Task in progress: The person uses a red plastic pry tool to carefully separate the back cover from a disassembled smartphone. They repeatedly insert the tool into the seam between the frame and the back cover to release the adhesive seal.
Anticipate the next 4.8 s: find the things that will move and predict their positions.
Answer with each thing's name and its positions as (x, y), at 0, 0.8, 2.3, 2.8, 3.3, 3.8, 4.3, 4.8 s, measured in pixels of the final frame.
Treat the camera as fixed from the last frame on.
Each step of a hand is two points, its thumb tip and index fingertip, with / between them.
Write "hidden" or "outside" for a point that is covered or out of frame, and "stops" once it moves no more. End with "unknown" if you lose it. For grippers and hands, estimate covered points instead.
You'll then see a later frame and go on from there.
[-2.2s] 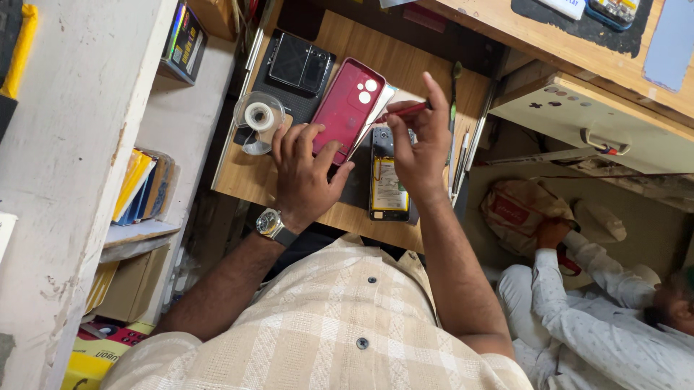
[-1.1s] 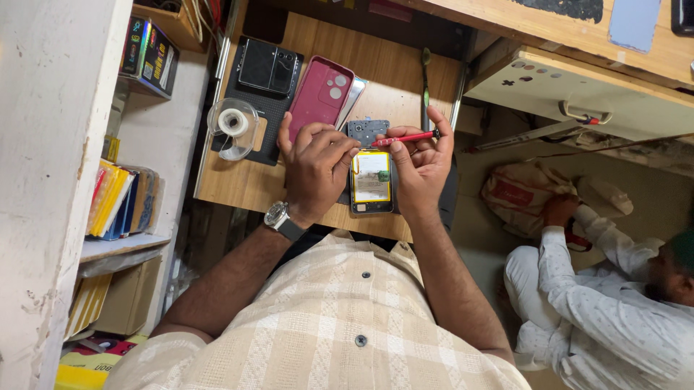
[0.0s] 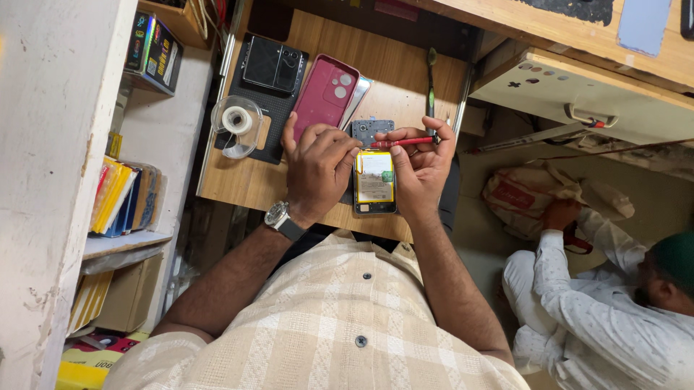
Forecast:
red precision screwdriver: (404, 142) (377, 114) (376, 109) (372, 111) (371, 111) (370, 114) (370, 115) (386, 114)
maroon phone case: (324, 100) (324, 100) (324, 100) (337, 110) stops
black-screen smartphone with copper rim: (357, 100) (357, 100) (357, 100) (353, 110) (350, 121) (346, 131) (346, 122) (346, 112)
left hand: (358, 149)/(357, 145) (361, 181)/(355, 160) (346, 160)/(330, 123) (339, 156)/(315, 109) (319, 142)/(325, 133) (311, 130)/(313, 118) (298, 118)/(303, 108) (332, 146)/(311, 99)
right hand: (396, 146)/(424, 118) (373, 118)/(380, 87) (363, 117)/(374, 88) (363, 117)/(372, 85) (365, 118)/(372, 85) (364, 119)/(368, 90) (361, 119)/(367, 90) (373, 116)/(392, 82)

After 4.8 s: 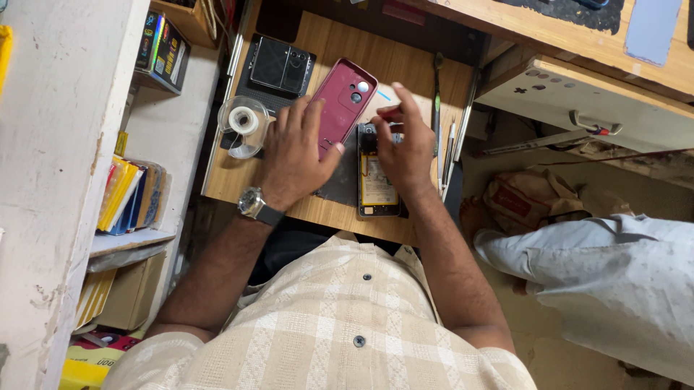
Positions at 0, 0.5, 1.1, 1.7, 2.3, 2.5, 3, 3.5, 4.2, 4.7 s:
red precision screwdriver: (390, 115) (417, 147) (417, 159) (419, 130) (380, 132) (367, 131) (378, 131) (398, 137) (404, 142) (393, 147)
maroon phone case: (339, 107) (349, 95) (388, 68) (338, 105) (338, 106) (338, 105) (334, 103) (324, 103) (322, 117) (322, 117)
black-screen smartphone with copper rim: (351, 113) (351, 103) (391, 90) (377, 78) stops
left hand: (336, 146)/(316, 99) (335, 137)/(326, 78) (347, 101)/(367, 38) (322, 147)/(326, 93) (306, 128)/(321, 96) (307, 129)/(322, 96) (300, 126)/(314, 91) (357, 143)/(349, 121) (361, 136)/(361, 132) (358, 143)/(356, 138)
right hand: (378, 116)/(398, 84) (402, 149)/(442, 124) (405, 162)/(446, 137) (410, 140)/(432, 101) (380, 137)/(378, 130) (368, 134)/(366, 129) (385, 131)/(382, 127) (415, 140)/(410, 133) (423, 144)/(416, 138) (413, 149)/(405, 146)

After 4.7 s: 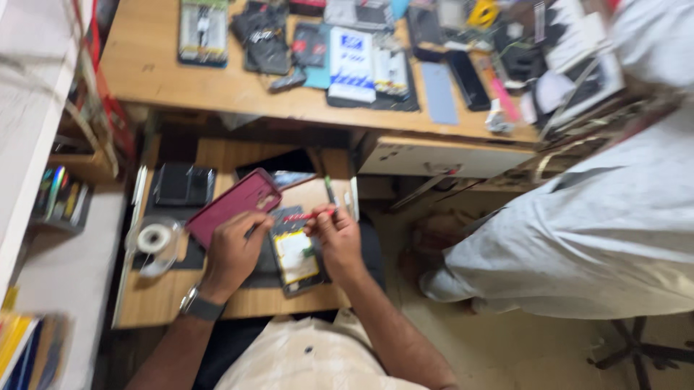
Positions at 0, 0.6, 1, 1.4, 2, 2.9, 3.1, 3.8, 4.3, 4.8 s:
red precision screwdriver: (306, 216) (308, 229) (308, 230) (325, 221) (295, 208) (292, 200) (292, 202) (295, 207) (293, 203) (281, 199)
maroon phone case: (233, 209) (233, 209) (233, 209) (233, 209) (233, 209) (233, 209) (228, 195) (239, 191) (246, 195) (251, 196)
left hand: (270, 222)/(268, 218) (275, 240)/(272, 236) (279, 243)/(275, 230) (283, 252)/(269, 217) (282, 242)/(277, 216) (272, 228)/(267, 208) (227, 208)/(230, 193) (244, 225)/(219, 183) (234, 206)/(216, 186) (223, 209)/(214, 191)
right hand: (323, 213)/(316, 212) (309, 230)/(313, 222) (308, 235)/(319, 214) (318, 223)/(329, 206) (297, 211)/(293, 193) (284, 204)/(284, 183) (284, 206)/(284, 184) (290, 209)/(289, 187) (291, 209)/(284, 188) (279, 205)/(280, 178)

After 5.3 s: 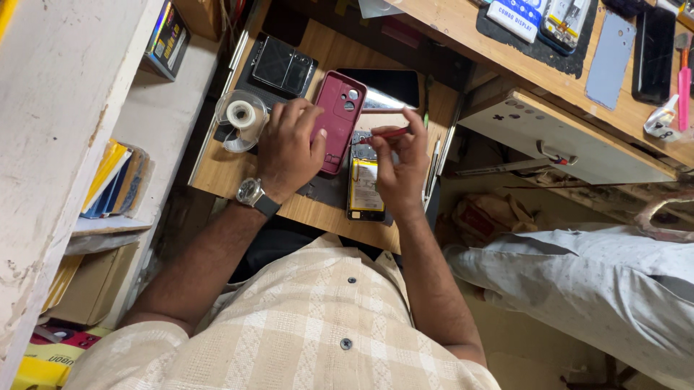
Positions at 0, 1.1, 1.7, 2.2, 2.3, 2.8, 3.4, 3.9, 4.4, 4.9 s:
red precision screwdriver: (385, 135) (397, 146) (401, 153) (402, 154) (399, 155) (406, 171) (373, 208) (371, 210) (374, 210) (369, 207)
maroon phone case: (336, 121) (315, 115) stops
left hand: (322, 133)/(320, 112) (345, 145)/(347, 138) (360, 159)/(355, 155) (366, 153)/(359, 152) (367, 153)/(361, 152) (358, 198)/(363, 153) (334, 219)/(344, 193) (336, 217)/(346, 191) (337, 210)/(346, 181) (293, 137)/(296, 128)
right hand: (379, 139)/(402, 109) (393, 146)/(420, 125) (398, 155)/(423, 134) (397, 155)/(422, 135) (396, 154)/(426, 133) (396, 173)/(428, 156) (369, 210)/(378, 194) (361, 210)/(373, 196) stops

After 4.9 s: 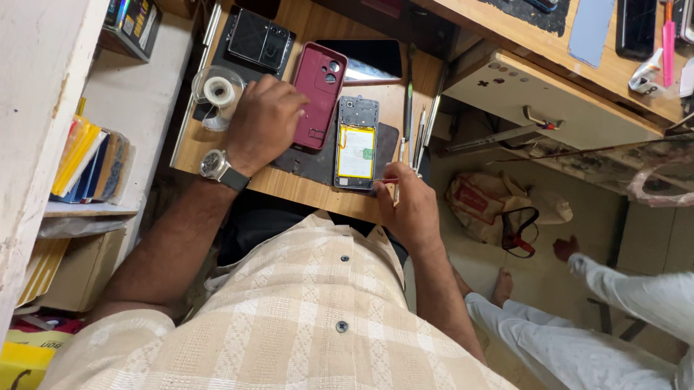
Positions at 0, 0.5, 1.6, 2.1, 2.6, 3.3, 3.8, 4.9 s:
red precision screwdriver: (388, 181) (388, 180) (410, 161) (409, 162) (404, 166) (385, 182) stops
left hand: (302, 110)/(305, 101) (310, 112)/(303, 116) (366, 151)/(362, 152) (367, 150)/(361, 153) (358, 148)/(364, 145) (350, 187)/(363, 164) (351, 187)/(363, 164) (333, 147)/(344, 130)
right hand: (379, 183)/(389, 169) (379, 182)/(386, 167) (400, 162)/(436, 144) (398, 163)/(435, 143) (391, 169)/(423, 146) (381, 188)/(385, 167) (373, 186)/(383, 168) (373, 184)/(382, 170)

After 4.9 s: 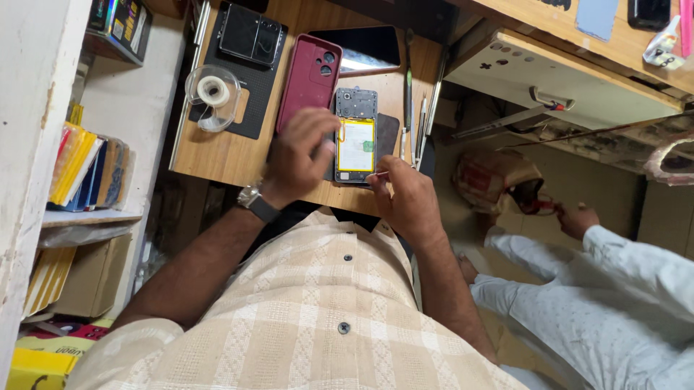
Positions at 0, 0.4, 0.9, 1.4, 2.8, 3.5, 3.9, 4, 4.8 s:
red precision screwdriver: (381, 175) (380, 175) (389, 166) (364, 140) (378, 136) (388, 145) (386, 146) (385, 147) (369, 163)
left hand: (329, 143)/(339, 125) (309, 121)/(312, 113) (294, 100)/(289, 70) (280, 103)/(283, 76) (336, 139)/(329, 133) (338, 145)/(333, 137) (341, 143)/(339, 138) (342, 143)/(340, 140) (326, 136)/(326, 96)
right hand: (371, 179)/(379, 164) (372, 177)/(379, 166) (378, 169)/(385, 150) (363, 144)/(366, 132) (386, 137)/(393, 127) (395, 147)/(404, 135) (393, 149)/(403, 136) (392, 149)/(402, 137) (368, 164)/(375, 145)

